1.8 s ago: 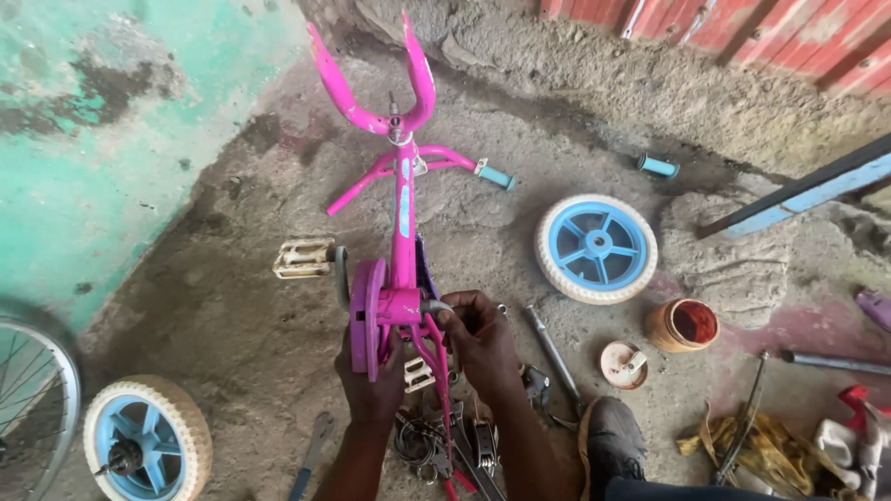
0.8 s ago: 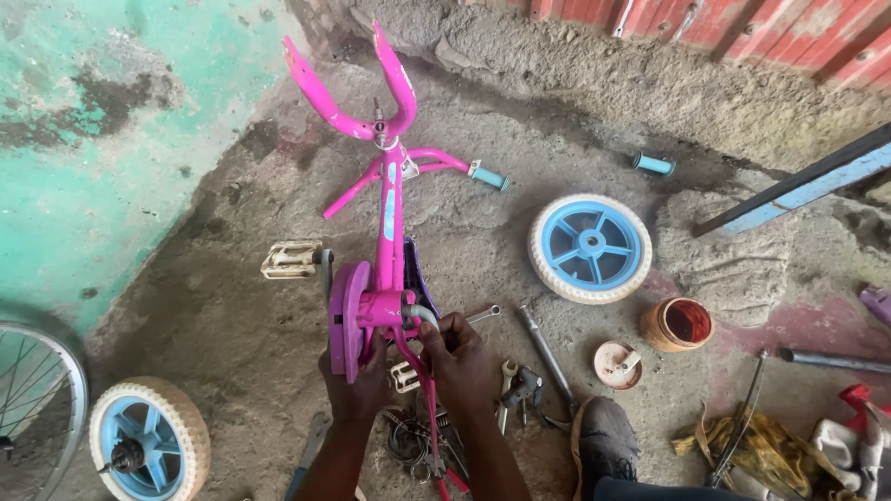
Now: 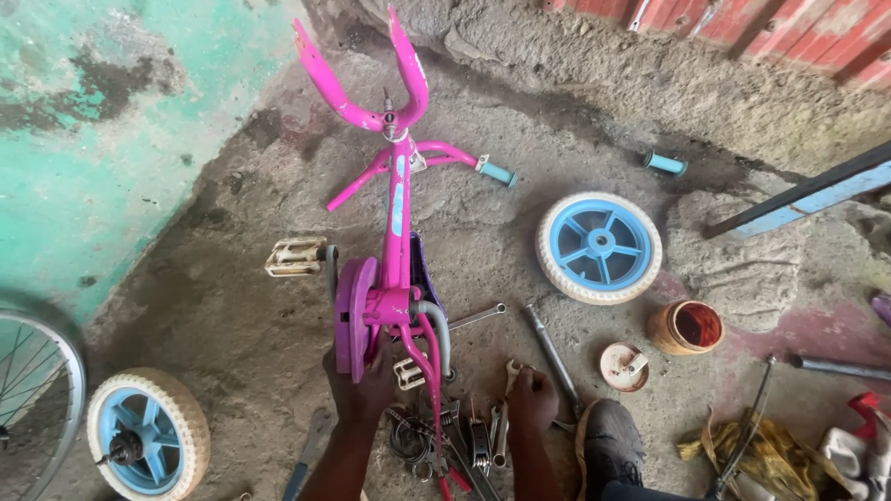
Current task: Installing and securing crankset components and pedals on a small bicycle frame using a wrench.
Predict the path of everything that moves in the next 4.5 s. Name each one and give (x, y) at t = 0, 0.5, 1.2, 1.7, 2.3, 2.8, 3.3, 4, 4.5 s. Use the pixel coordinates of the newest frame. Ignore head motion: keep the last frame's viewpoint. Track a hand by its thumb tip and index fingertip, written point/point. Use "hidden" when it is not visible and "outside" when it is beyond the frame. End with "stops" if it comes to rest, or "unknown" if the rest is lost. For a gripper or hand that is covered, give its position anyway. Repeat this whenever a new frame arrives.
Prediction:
small metal crank nut: hidden hidden hidden hidden (464, 371) (463, 370) (454, 364) (432, 309) (424, 309)
left hand: (385, 335)/(382, 339) (383, 334)/(379, 338) (381, 333)/(377, 335) (383, 333)/(377, 334) (385, 338)/(379, 336) (388, 331)/(383, 324) (390, 332)/(383, 320) stops
right hand: (526, 374)/(520, 377) (454, 331)/(437, 329) (580, 362)/(572, 363) (459, 377)/(458, 375) (477, 358)/(478, 358) (468, 374)/(465, 364) (467, 377)/(464, 356) (439, 307)/(446, 298) (421, 325)/(428, 297)

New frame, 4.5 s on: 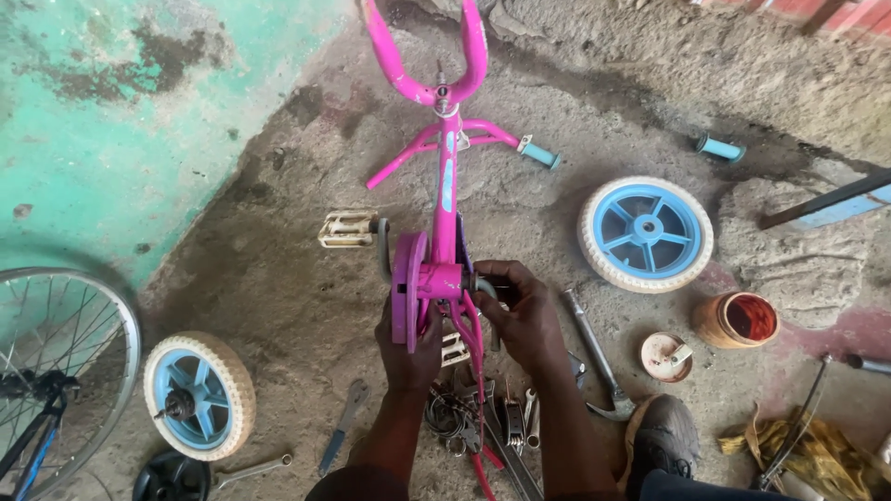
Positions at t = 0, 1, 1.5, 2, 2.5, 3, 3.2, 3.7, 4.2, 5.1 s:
right hand: (470, 300)/(477, 273) (481, 295)/(482, 276) (546, 275)/(516, 284) (595, 286)/(530, 279) (596, 286)/(523, 310) (515, 276)/(469, 277) (501, 276)/(479, 273) (546, 276)/(502, 280) (584, 280)/(521, 305) (529, 279)/(490, 277)

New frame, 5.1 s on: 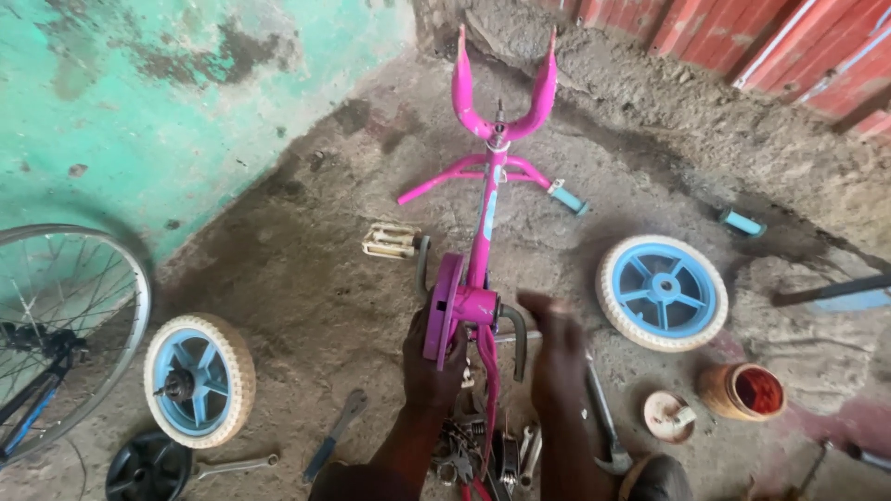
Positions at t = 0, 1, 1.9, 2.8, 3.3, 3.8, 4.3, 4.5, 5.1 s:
left hand: (460, 330)/(446, 293) (463, 327)/(450, 297) (461, 327)/(452, 309) (465, 331)/(459, 307) (467, 330)/(459, 310) (466, 326)/(457, 305) stops
right hand: (560, 308)/(520, 301) (576, 316)/(521, 343) (531, 307)/(499, 304) (498, 328)/(497, 315) (494, 324)/(523, 302) (477, 337)/(495, 328) (475, 320)/(497, 309) (473, 333)/(490, 332) (476, 333)/(496, 327)

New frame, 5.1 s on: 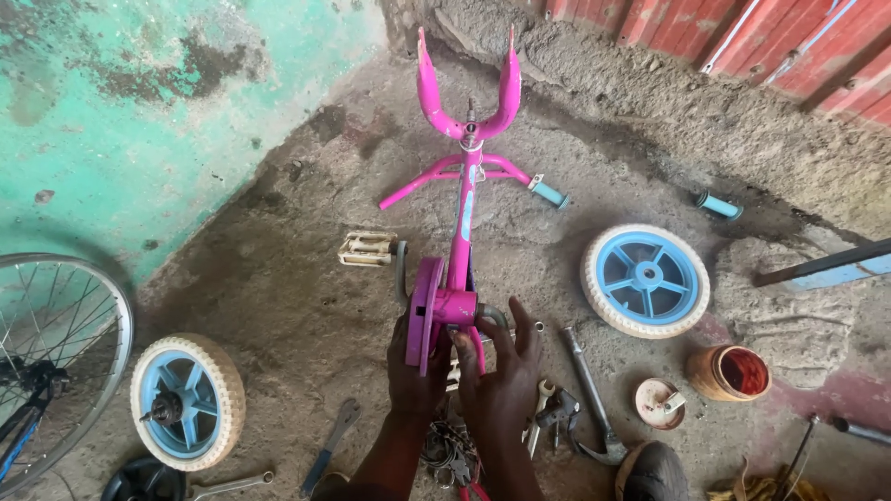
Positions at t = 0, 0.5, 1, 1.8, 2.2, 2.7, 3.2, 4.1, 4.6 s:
right hand: (459, 337)/(479, 329) (455, 319)/(478, 303) (457, 329)/(480, 302) (451, 323)/(486, 300) (454, 326)/(478, 305) (478, 329)/(475, 304) (472, 366)/(482, 325) (470, 340)/(479, 309) (471, 366)/(483, 321)

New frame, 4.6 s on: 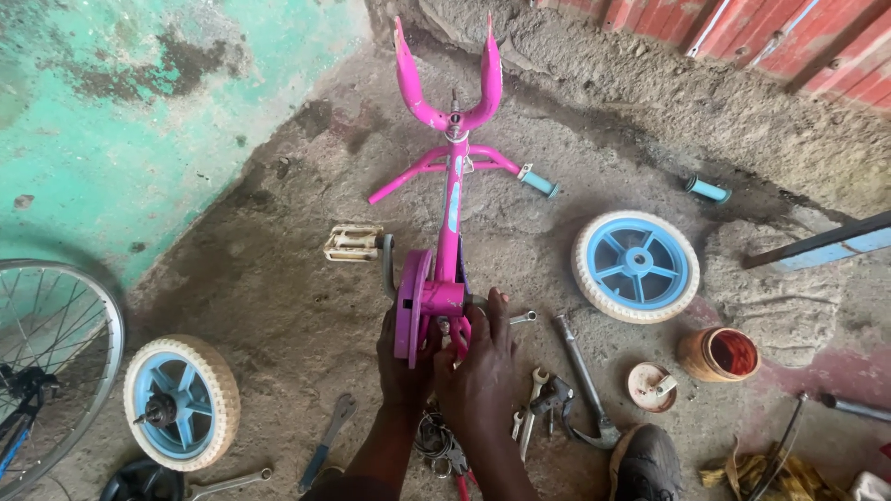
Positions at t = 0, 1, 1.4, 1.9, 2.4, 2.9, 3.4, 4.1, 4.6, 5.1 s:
left hand: (435, 323)/(426, 307) (434, 321)/(403, 281) (433, 322)/(400, 280) (434, 321)/(421, 296) (437, 321)/(424, 296) (439, 317)/(423, 297) (436, 321)/(414, 292) stops
right hand: (459, 357)/(470, 311) (488, 321)/(473, 316) (491, 319)/(471, 316) (466, 324)/(470, 311) (459, 324)/(468, 314) (453, 332)/(468, 310) (486, 312)/(484, 295) (486, 308)/(472, 293) (456, 303)/(467, 289) (448, 291)/(466, 294)

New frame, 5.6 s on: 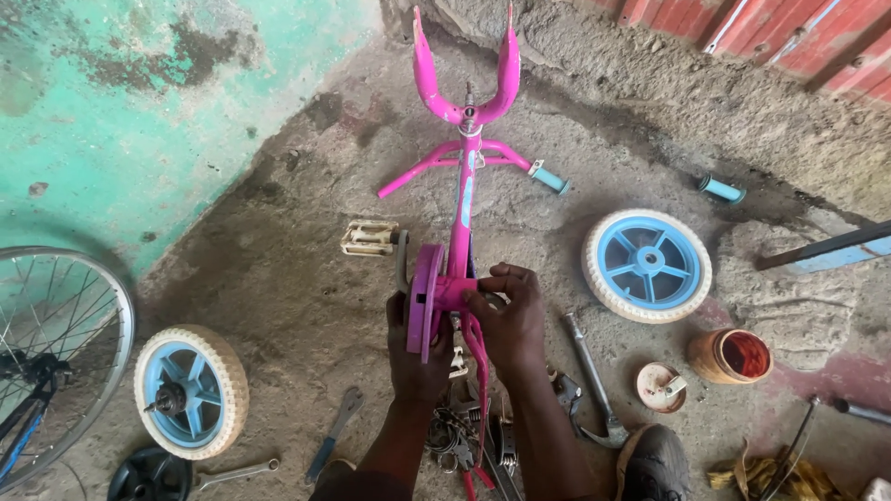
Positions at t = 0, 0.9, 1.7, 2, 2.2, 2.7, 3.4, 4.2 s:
small pink bicycle frame: (458, 246) (456, 253) (458, 252) (461, 252) (462, 250) (462, 250) (455, 247) (399, 327)
folding hex key multi-tool: (507, 440) (507, 440) (500, 413) (502, 394) (516, 360) (530, 346) (524, 338) outside
left hand: (452, 317)/(424, 287) (448, 318)/(433, 282) (449, 317)/(424, 279) (450, 317)/(432, 283) (452, 318)/(431, 282) (449, 318)/(425, 279) (443, 318)/(418, 278) (404, 304)/(400, 284)
right hand: (466, 296)/(480, 291) (546, 416)/(543, 424) (489, 427)/(519, 420) (513, 405)/(506, 412) (522, 377)/(512, 358) (546, 346)/(529, 341) (522, 352)/(524, 342) (487, 326)/(518, 274)

